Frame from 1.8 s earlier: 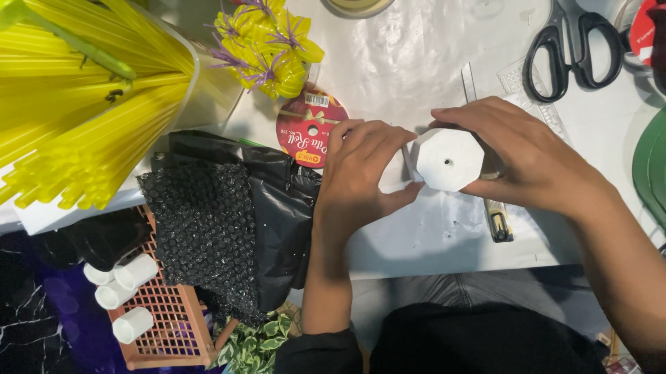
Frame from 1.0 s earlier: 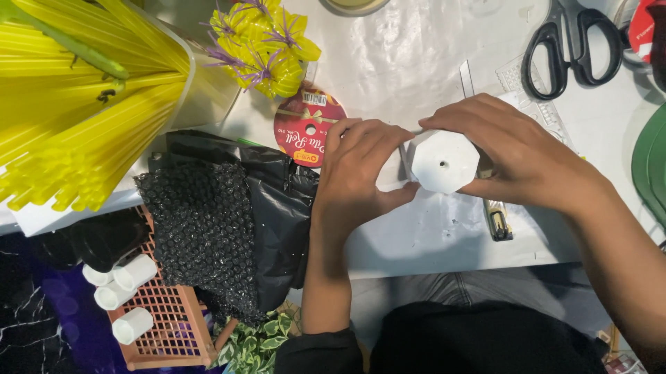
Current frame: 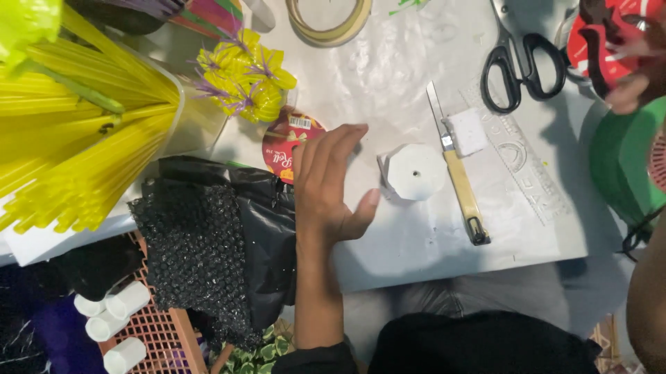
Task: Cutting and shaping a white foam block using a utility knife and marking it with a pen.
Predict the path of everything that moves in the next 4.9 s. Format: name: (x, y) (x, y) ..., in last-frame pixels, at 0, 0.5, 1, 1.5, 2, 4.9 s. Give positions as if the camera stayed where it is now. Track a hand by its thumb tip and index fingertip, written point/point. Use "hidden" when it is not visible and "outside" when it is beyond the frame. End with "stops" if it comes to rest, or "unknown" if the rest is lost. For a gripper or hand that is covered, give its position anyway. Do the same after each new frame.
left hand: (378, 189)/(364, 132) (368, 190)/(373, 148) (370, 185)/(376, 147) (371, 194)/(376, 149) (374, 182)/(375, 146) (391, 219)/(393, 142)
right hand: (663, 53)/(615, 53) (360, 15)/outside (543, 17)/outside outside (508, 107)/(500, 70) unknown

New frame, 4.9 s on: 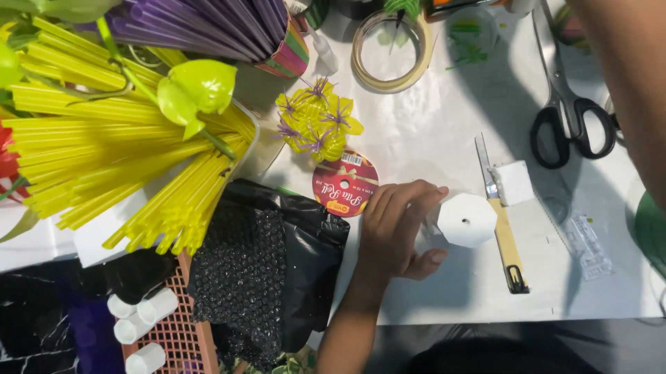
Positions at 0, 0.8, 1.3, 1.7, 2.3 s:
white marker pen: hidden hidden (535, 86) (660, 235) outside
black marker cap: hidden hidden (451, 123) (431, 135) (406, 151)
left hand: (442, 265)/(445, 190) (443, 266)/(446, 193) (440, 207)/(407, 175) (540, 176)/(496, 209) (419, 158)/(417, 152)

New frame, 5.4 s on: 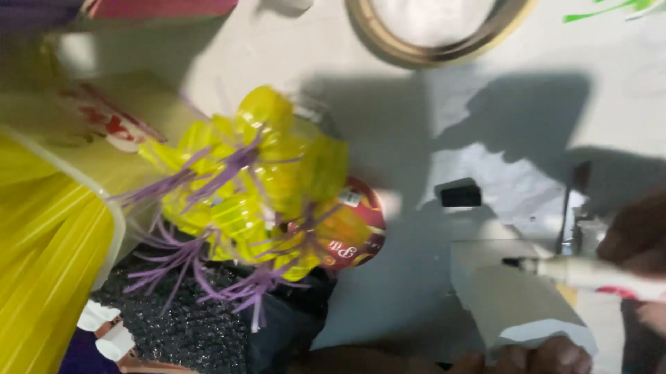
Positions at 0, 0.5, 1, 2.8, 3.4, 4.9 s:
white marker pen: hidden (584, 230) (540, 256) outside outside outside

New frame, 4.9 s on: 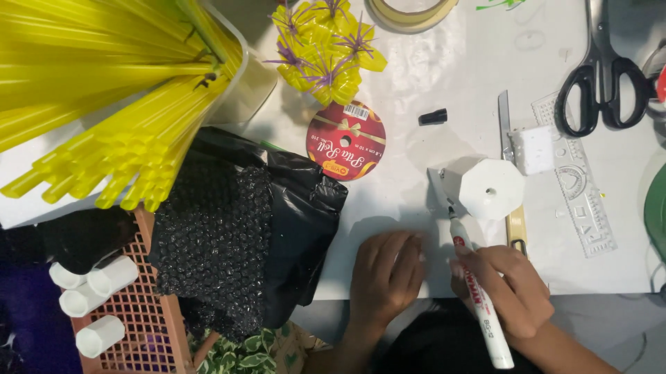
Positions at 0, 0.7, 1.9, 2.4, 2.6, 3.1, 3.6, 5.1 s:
white octagonal plastic pot: (486, 188) (486, 188) (479, 187) (482, 187) (482, 187) (476, 186) (478, 188) (471, 194)
white marker pen: (479, 291) (488, 291) (573, 236) (589, 214) (581, 213) (561, 248) (542, 267) (587, 210)
left hand: (416, 252)/(417, 239) (418, 250)/(419, 237) (458, 234)/(480, 198) (457, 230)/(484, 199) (457, 231)/(483, 199) (459, 227)/(478, 198) (453, 226)/(497, 196) (467, 236)/(469, 215)
right hand: (455, 261)/(462, 248) (465, 266)/(472, 252) (530, 225)/(524, 210) (548, 202)/(545, 198) (540, 203)/(535, 197) (523, 224)/(520, 213) (510, 242)/(515, 228) (541, 192)/(535, 182)

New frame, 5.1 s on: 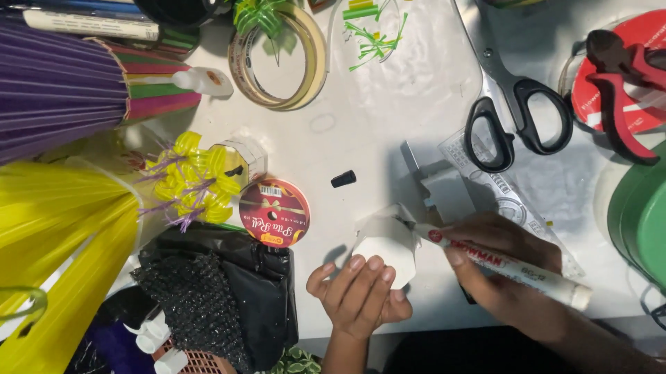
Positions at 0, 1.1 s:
white octagonal plastic pot: (384, 255) (310, 260)
white marker pen: (499, 264) (515, 207)
left hand: (393, 291)/(389, 273) (354, 265)/(271, 233)
right hand: (454, 244)/(446, 235) (545, 225)/(496, 195)

